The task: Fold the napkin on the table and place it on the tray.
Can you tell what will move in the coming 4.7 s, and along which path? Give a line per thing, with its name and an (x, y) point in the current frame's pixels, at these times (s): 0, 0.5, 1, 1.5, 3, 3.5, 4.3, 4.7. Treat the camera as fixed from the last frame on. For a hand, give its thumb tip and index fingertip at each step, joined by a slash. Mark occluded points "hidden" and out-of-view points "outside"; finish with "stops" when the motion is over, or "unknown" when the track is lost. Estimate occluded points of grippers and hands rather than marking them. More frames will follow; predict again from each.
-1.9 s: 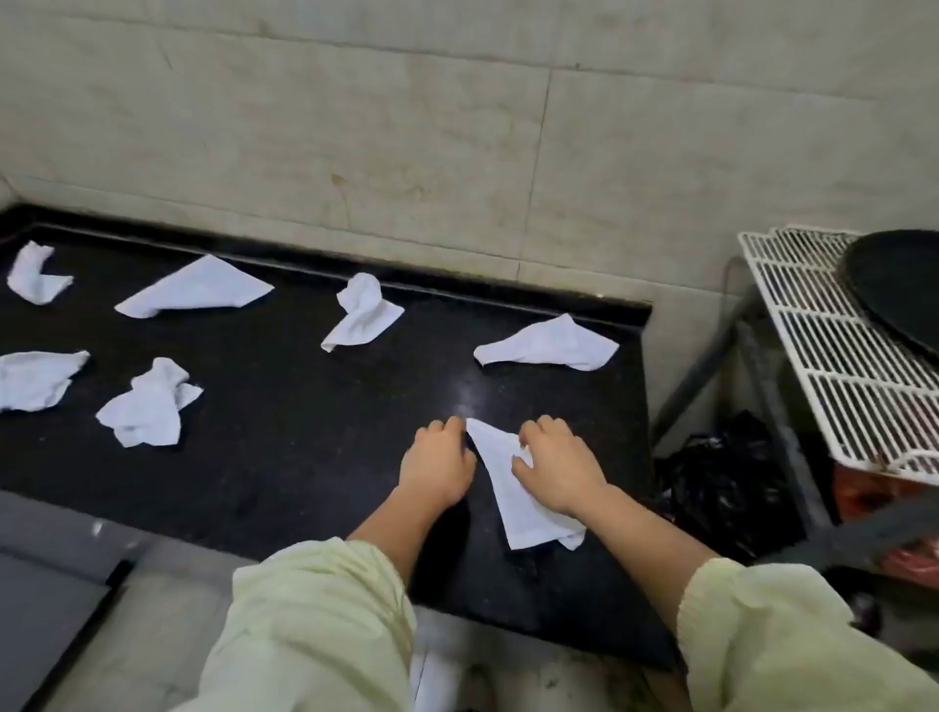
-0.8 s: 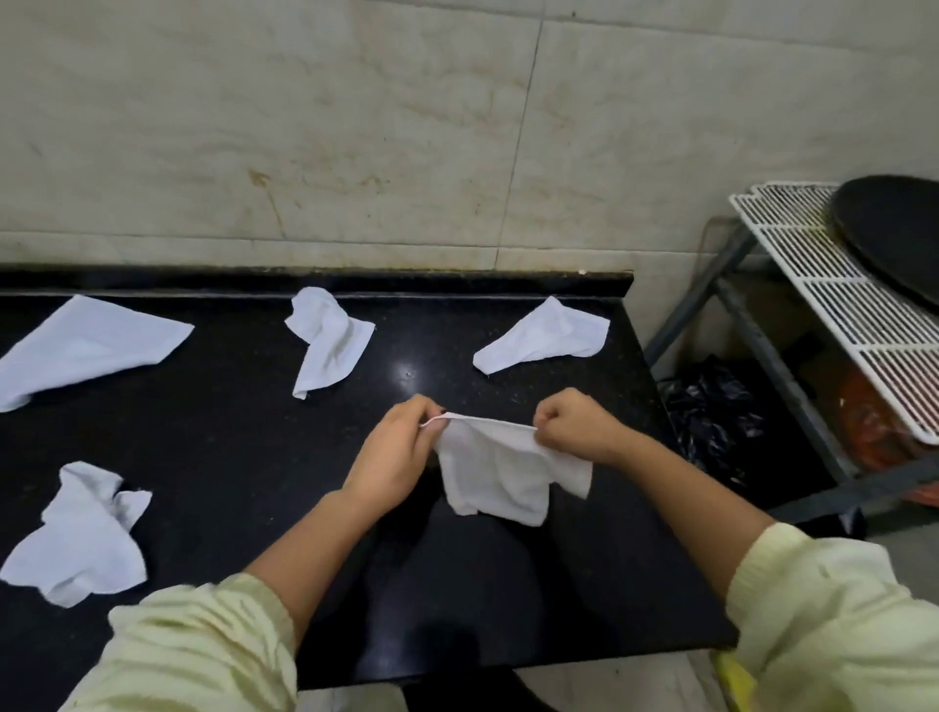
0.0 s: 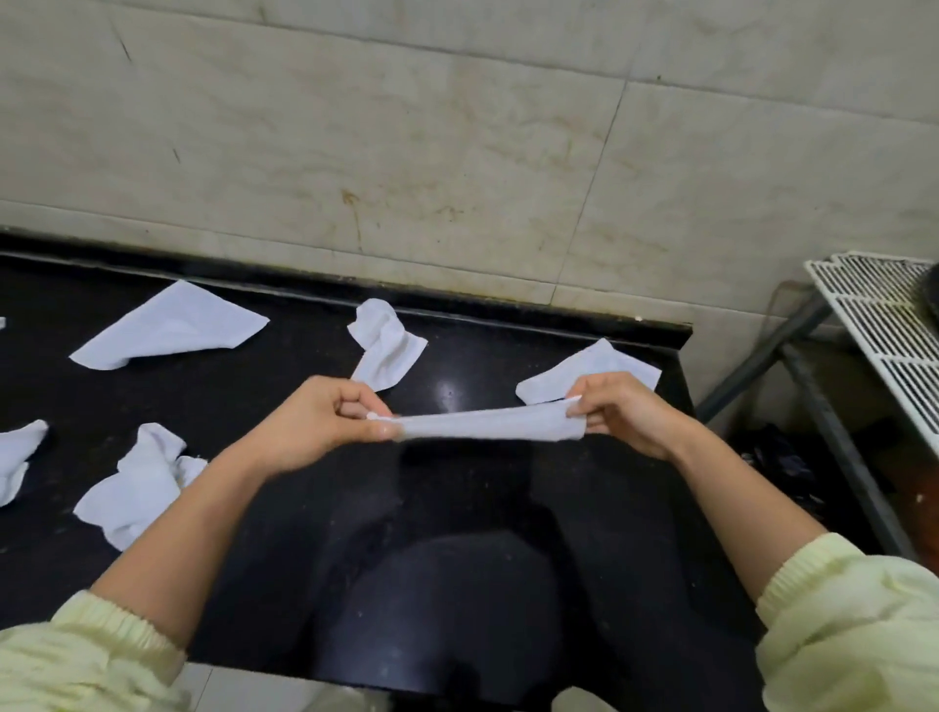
white cloth napkin: (481, 424) (480, 517) (482, 501) (482, 497) (479, 502) (444, 500) stops
left hand: (397, 433)/(391, 430) (416, 526)/(410, 526) (410, 475)/(417, 469) (411, 463)/(386, 439) (402, 506)/(390, 518) (407, 509)/(393, 508) (395, 508)/(392, 510) (413, 513)/(393, 501)
right hand: (567, 410)/(572, 407) (552, 515)/(551, 514) (548, 464)/(547, 470) (546, 455)/(555, 459) (542, 498)/(549, 509) (458, 477)/(467, 465) (409, 489)/(417, 484) (475, 504)/(489, 499)

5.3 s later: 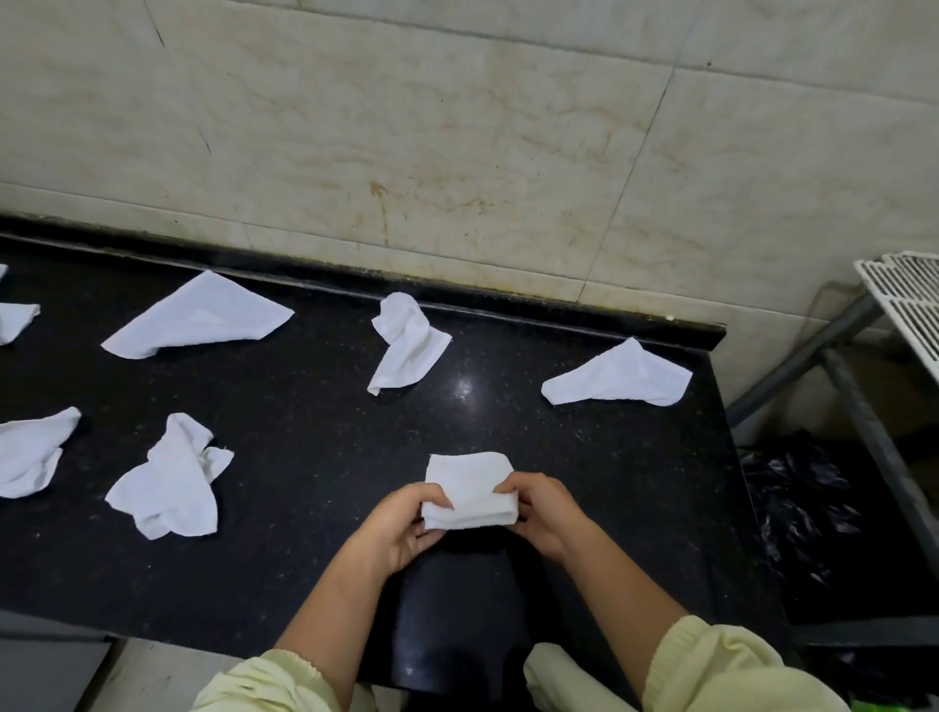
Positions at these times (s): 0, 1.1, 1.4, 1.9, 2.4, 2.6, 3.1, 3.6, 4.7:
white cloth napkin: (471, 490) outside outside outside outside outside outside hidden hidden
white cloth napkin: (622, 376) (622, 376) (622, 376) (622, 376) (622, 376) (622, 376) (622, 376) (622, 376) (580, 393)
left hand: (449, 507)/(452, 496) outside outside outside outside outside (607, 353)/(612, 352) (554, 412)/(548, 387) (551, 351)/(539, 376)
right hand: (497, 494)/(489, 485) outside outside outside outside outside (688, 360)/(685, 363) (601, 410)/(602, 384) (628, 358)/(632, 359)

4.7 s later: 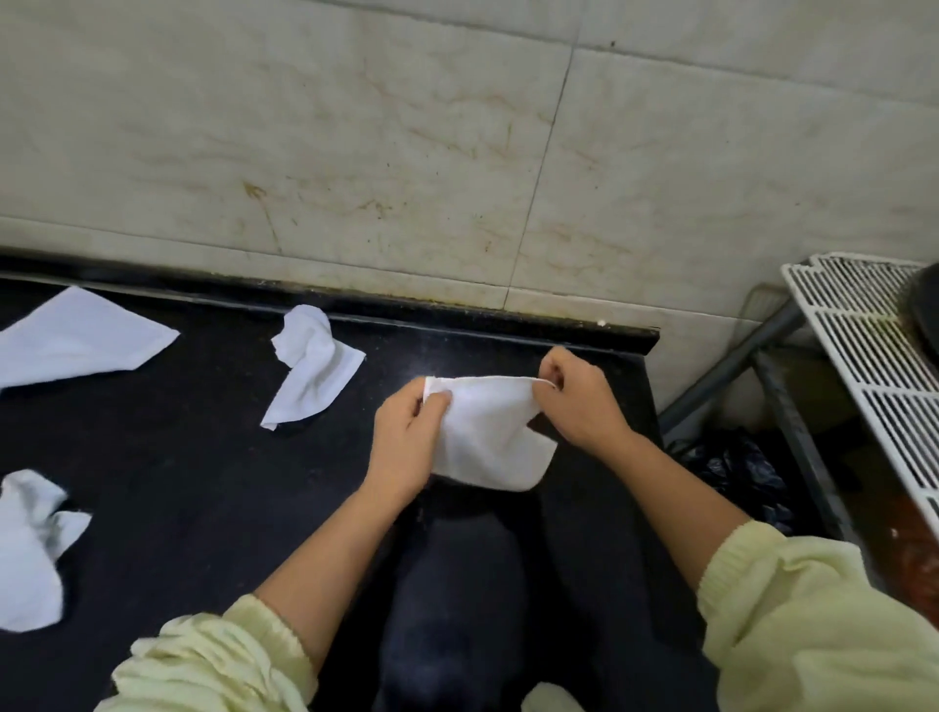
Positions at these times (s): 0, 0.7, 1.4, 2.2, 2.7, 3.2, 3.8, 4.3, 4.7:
white cloth napkin: (489, 429) (401, 391) (417, 519) (416, 492) (415, 491) (413, 490) (414, 493) (414, 491) (387, 499)
left hand: (444, 391)/(430, 422) (310, 366)/(318, 374) (348, 575)/(341, 592) (330, 478)/(333, 503) (328, 473)/(323, 496) (348, 512)/(322, 523) (353, 532)/(324, 526) (349, 533)/(324, 524) (331, 523)/(312, 524)
right hand: (541, 386)/(544, 389) (489, 359)/(494, 361) (495, 532)/(502, 532) (478, 443)/(484, 444) (479, 440)/(490, 448) (488, 471)/(497, 473) (494, 494)/(505, 480) (485, 471)/(488, 482) (438, 470)/(440, 461)

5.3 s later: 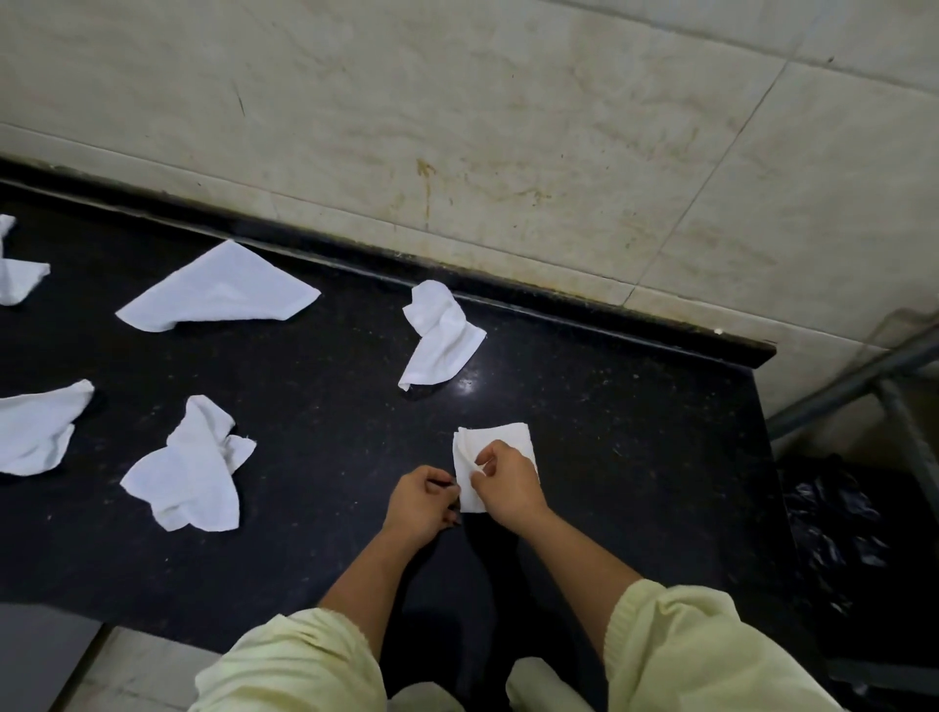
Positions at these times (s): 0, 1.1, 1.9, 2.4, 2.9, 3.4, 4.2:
white cloth napkin: (493, 460) (492, 469) (524, 448) (679, 375) outside outside outside
left hand: (454, 490)/(451, 486) (471, 478)/(453, 466) (501, 453)/(510, 436) (674, 352)/(682, 335) outside outside outside
right hand: (480, 470)/(479, 460) (522, 475)/(532, 473) (561, 457)/(551, 433) (756, 389)/(744, 361) outside outside outside

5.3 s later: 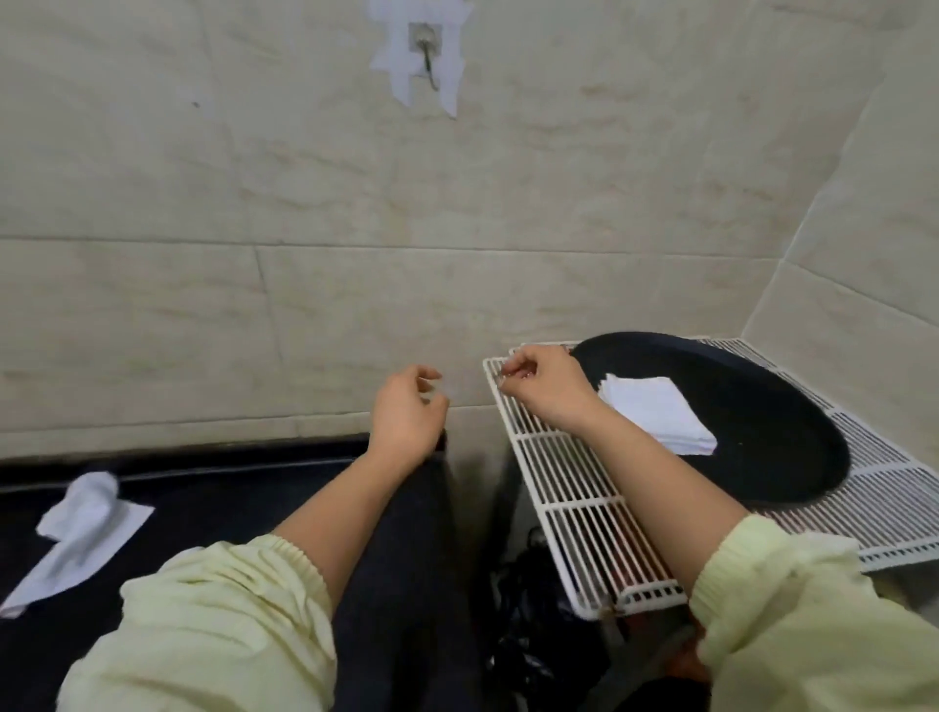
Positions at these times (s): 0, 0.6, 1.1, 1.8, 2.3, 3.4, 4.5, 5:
white cloth napkin: (82, 537) (82, 537) (82, 537) (83, 533) (7, 569) outside outside outside
left hand: (438, 392)/(438, 378) outside outside outside/(1, 586) outside outside outside outside
right hand: (504, 385)/(498, 381) (99, 592)/(112, 578) (17, 627)/(37, 608) (50, 585)/(75, 538) (10, 537)/(1, 546) outside/(14, 670) (90, 621)/(101, 616) (104, 619)/(112, 618)

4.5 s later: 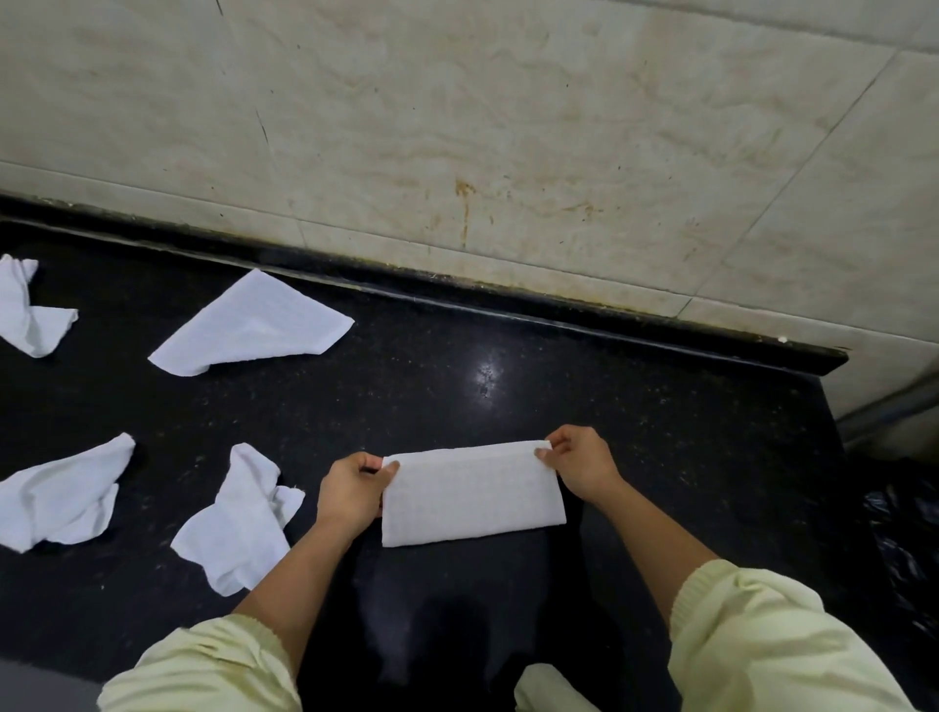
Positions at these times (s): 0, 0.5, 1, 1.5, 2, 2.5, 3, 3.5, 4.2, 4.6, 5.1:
white cloth napkin: (472, 493) (473, 491) (472, 490) (470, 495) (469, 497) (467, 497) (462, 496) (421, 500) (421, 492) (421, 500) (422, 501)
left hand: (393, 461)/(390, 471) (396, 455)/(390, 467) (405, 467)/(380, 464) (424, 526)/(394, 510) (395, 531)/(395, 510) (394, 531)/(379, 479) (397, 528)/(377, 470) (398, 525)/(380, 468) (390, 531)/(380, 471) (380, 498)/(369, 499) (387, 537)/(381, 505)
right hand: (540, 449)/(546, 448) (544, 449)/(547, 450) (539, 449)/(548, 447) (524, 517)/(539, 517) (544, 502)/(559, 527) (542, 501)/(562, 505) (532, 475)/(536, 476) (433, 486)/(439, 476) (391, 504)/(401, 496) (478, 488)/(474, 492) (454, 499)/(465, 499)

